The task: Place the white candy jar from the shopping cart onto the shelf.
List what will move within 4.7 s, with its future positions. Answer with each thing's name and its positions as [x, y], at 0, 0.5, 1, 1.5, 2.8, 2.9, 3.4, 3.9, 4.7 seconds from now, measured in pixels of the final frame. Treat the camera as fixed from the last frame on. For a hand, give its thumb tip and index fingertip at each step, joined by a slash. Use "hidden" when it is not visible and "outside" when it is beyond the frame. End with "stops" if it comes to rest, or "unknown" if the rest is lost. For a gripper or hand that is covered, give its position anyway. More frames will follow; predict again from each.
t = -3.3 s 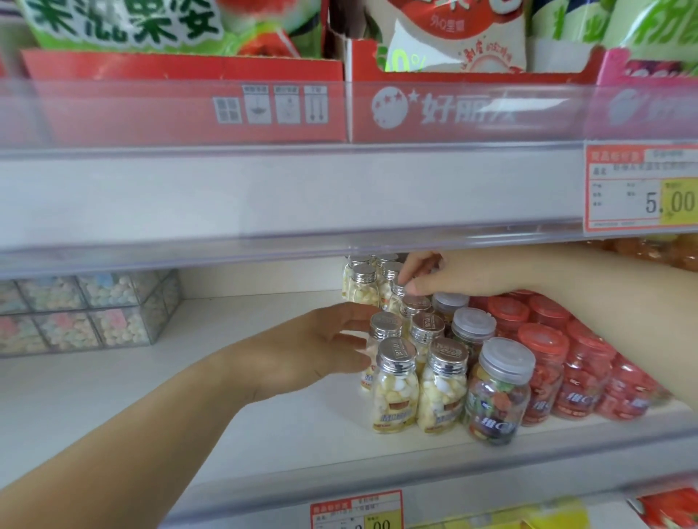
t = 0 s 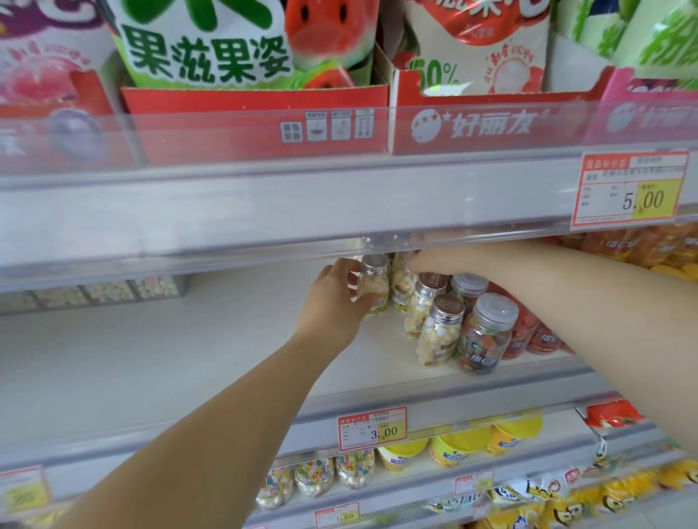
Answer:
left hand: [373, 295]/[365, 272] [378, 294]/[372, 272] [429, 333]/[410, 317] [444, 343]/[421, 320] outside outside outside outside outside

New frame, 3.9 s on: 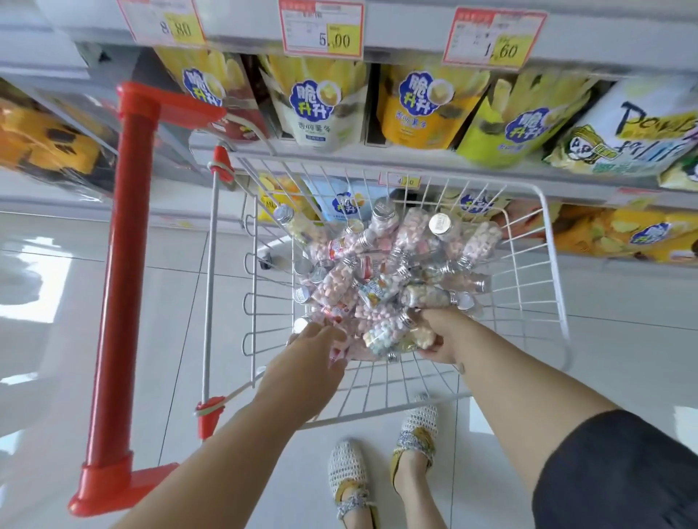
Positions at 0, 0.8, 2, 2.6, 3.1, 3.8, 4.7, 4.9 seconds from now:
wire shopping cart with red handle: [382, 300] [382, 300] [382, 300] [382, 300] [382, 300] [382, 300] [391, 298] [398, 299]

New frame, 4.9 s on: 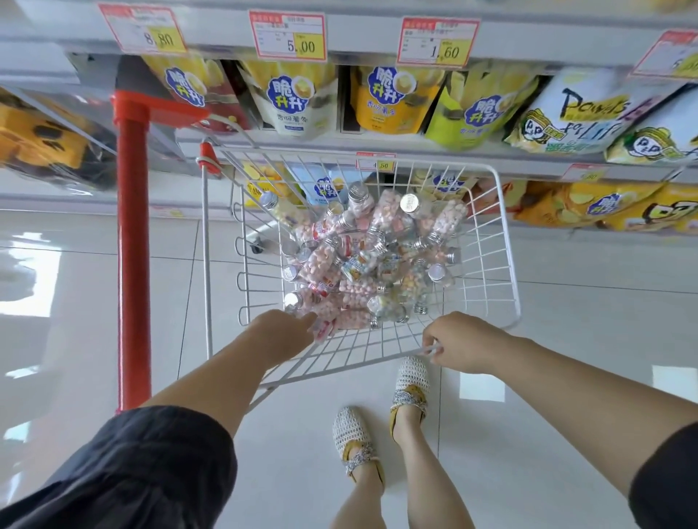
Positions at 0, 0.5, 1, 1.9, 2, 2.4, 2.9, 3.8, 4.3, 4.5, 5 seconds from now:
left hand: [298, 346]/[302, 329] [347, 302]/[359, 251] unknown
right hand: [432, 353]/[426, 354] [444, 321]/[433, 298] unknown

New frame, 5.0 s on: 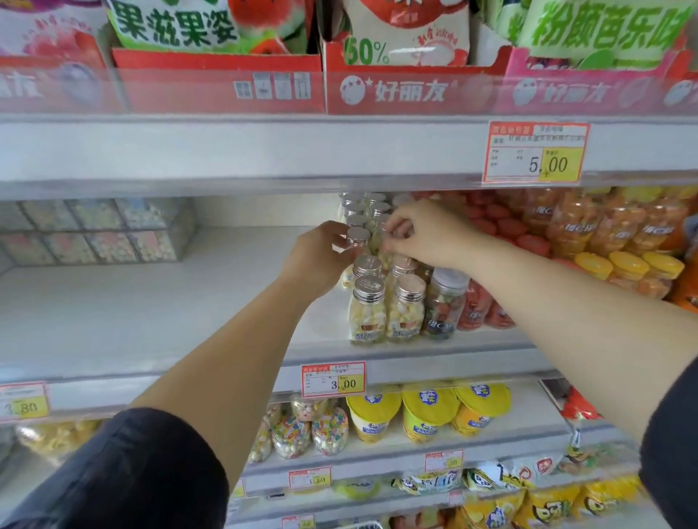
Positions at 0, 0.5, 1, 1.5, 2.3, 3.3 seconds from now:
left hand: [360, 251]/[351, 234] [356, 260]/[362, 249] [356, 242]/[357, 227] [347, 257]/[359, 246] [345, 235]/[355, 233] [345, 229]/[348, 221]
right hand: [378, 248]/[384, 242] [378, 243]/[388, 241] [377, 230]/[373, 214] [375, 223]/[374, 218] [378, 218]/[370, 212] [366, 203]/[366, 200]

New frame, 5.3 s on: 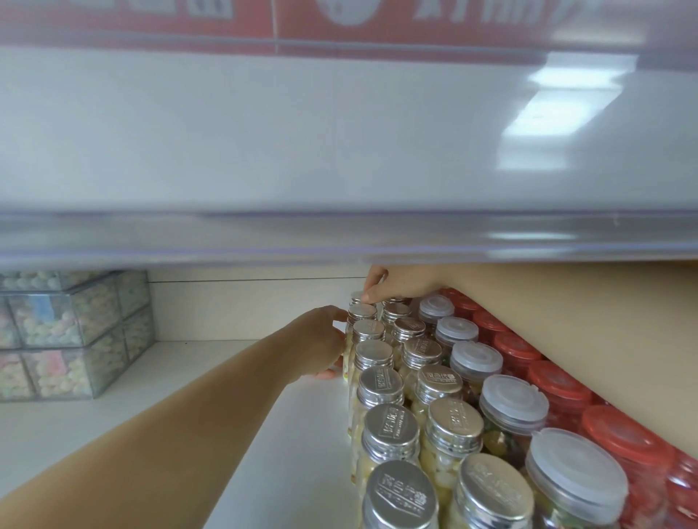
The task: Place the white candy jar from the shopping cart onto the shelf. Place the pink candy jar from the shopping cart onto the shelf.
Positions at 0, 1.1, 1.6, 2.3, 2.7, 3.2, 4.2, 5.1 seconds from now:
left hand: [338, 341]/[356, 324] [339, 344]/[353, 333] [339, 347]/[339, 314] outside unknown
right hand: [360, 307]/[368, 307] [384, 301]/[384, 312] [371, 289]/[376, 294] outside/[393, 483] unknown

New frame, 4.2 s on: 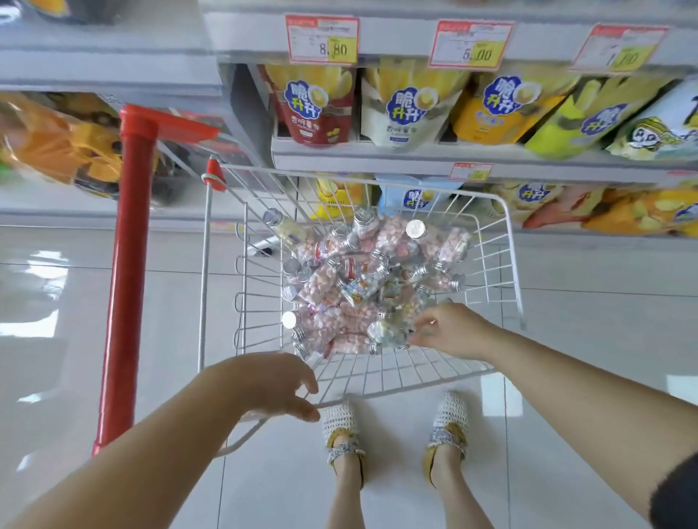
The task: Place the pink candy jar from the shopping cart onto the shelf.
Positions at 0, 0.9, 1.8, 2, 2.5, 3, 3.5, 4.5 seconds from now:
pink pastel candy jar with silver lid: [399, 326] [413, 302] hidden hidden hidden hidden hidden hidden
left hand: [321, 419]/[321, 390] [351, 377]/[348, 324] unknown
right hand: [407, 342]/[411, 328] [405, 311]/[417, 298] unknown

